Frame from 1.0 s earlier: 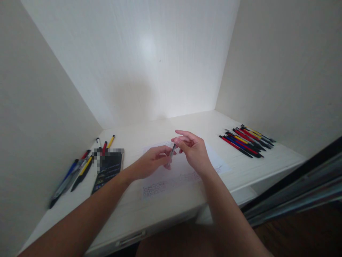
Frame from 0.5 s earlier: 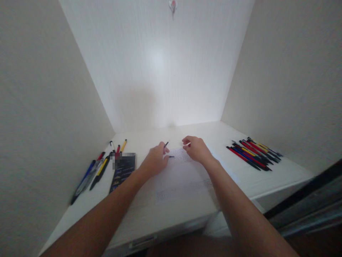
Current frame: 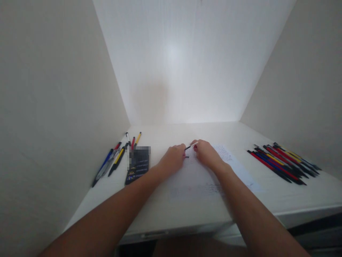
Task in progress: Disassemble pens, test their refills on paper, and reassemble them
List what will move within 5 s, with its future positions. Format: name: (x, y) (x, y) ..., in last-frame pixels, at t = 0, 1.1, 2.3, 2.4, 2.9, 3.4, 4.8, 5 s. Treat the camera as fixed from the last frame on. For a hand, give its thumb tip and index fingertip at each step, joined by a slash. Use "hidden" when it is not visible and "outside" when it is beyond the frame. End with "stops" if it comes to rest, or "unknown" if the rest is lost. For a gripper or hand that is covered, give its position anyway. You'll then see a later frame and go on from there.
clear pen with black grip: (194, 145) (210, 151) (209, 150) (209, 150) (209, 150) (208, 150) (204, 151) (204, 152)
thin pen refill: (188, 147) (192, 143) (192, 143) (192, 143) (190, 142) (179, 142) (187, 142) (188, 143)
left hand: (183, 153)/(183, 155) (191, 152)/(191, 153) (192, 153)/(189, 154) (192, 152)/(190, 154) (193, 152)/(191, 152) (197, 149)/(184, 148) (197, 155)/(193, 153) (198, 155)/(192, 153)
right hand: (197, 148)/(191, 146) (203, 150)/(204, 146) (203, 151)/(203, 147) (204, 151)/(204, 147) (203, 152)/(204, 147) (200, 152)/(202, 147) (199, 152)/(199, 146) (198, 152)/(197, 146)

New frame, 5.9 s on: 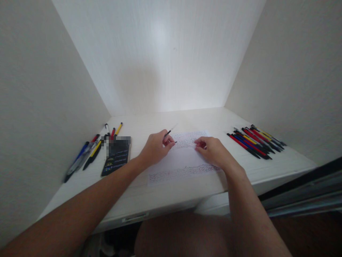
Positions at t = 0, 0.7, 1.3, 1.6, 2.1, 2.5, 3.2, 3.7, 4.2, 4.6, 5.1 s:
clear pen with black grip: (201, 145) (190, 145) (189, 136) (193, 136) (197, 138) (194, 139) (199, 134) (195, 135) (193, 134) (183, 136) (181, 137)
thin pen refill: (169, 132) (170, 133) (168, 131) (169, 138) (170, 140) (175, 141) (177, 134) (176, 134) (176, 131) hidden hidden
left hand: (174, 143)/(171, 143) (174, 141)/(173, 142) (170, 131)/(165, 141) (175, 137)/(172, 143) (176, 140)/(174, 144) (172, 138)/(174, 138) (169, 128)/(168, 137) (171, 129)/(167, 137) (168, 126)/(166, 131) (167, 126)/(168, 127) (170, 130)/(168, 129)
right hand: (198, 147)/(193, 144) (187, 146)/(182, 143) (190, 138)/(188, 134) (194, 138)/(191, 135) (195, 140)/(190, 137) (190, 140)/(187, 138) (192, 134)/(194, 130) (190, 134)/(188, 131) (189, 133)/(187, 130) (181, 138)/(179, 138) (179, 139)/(178, 139)

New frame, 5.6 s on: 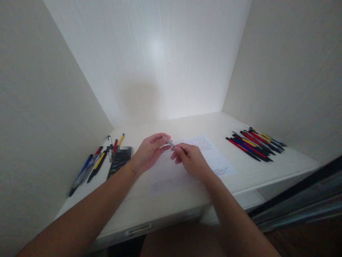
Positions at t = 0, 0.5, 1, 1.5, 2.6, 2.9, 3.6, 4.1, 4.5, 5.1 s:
clear pen with black grip: (173, 146) (173, 145) (184, 137) (188, 149) (185, 152) stops
left hand: (167, 140)/(168, 139) (165, 136)/(166, 138) (165, 137)/(166, 139) (170, 164)/(172, 153) (170, 184)/(176, 159) stops
right hand: (176, 148)/(173, 157) (175, 148)/(171, 150) (185, 145)/(176, 136) (179, 144)/(175, 148) (173, 157)/(175, 164) stops

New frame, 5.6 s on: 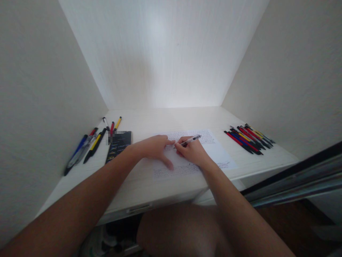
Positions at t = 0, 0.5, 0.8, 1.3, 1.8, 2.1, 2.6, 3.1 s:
clear pen with black grip: (189, 141) (188, 141) (202, 139) (206, 145) (207, 148) (208, 148) (236, 137) (235, 132)
left hand: (173, 171)/(174, 147) (172, 170)/(175, 146) (173, 168)/(175, 144) (172, 161)/(173, 139) stops
right hand: (176, 144)/(178, 150) (177, 145)/(178, 151) (184, 139)/(183, 143) (192, 150)/(196, 160) (195, 153)/(201, 164) (195, 153)/(201, 163) (251, 127)/(231, 139) (237, 138)/(234, 143)

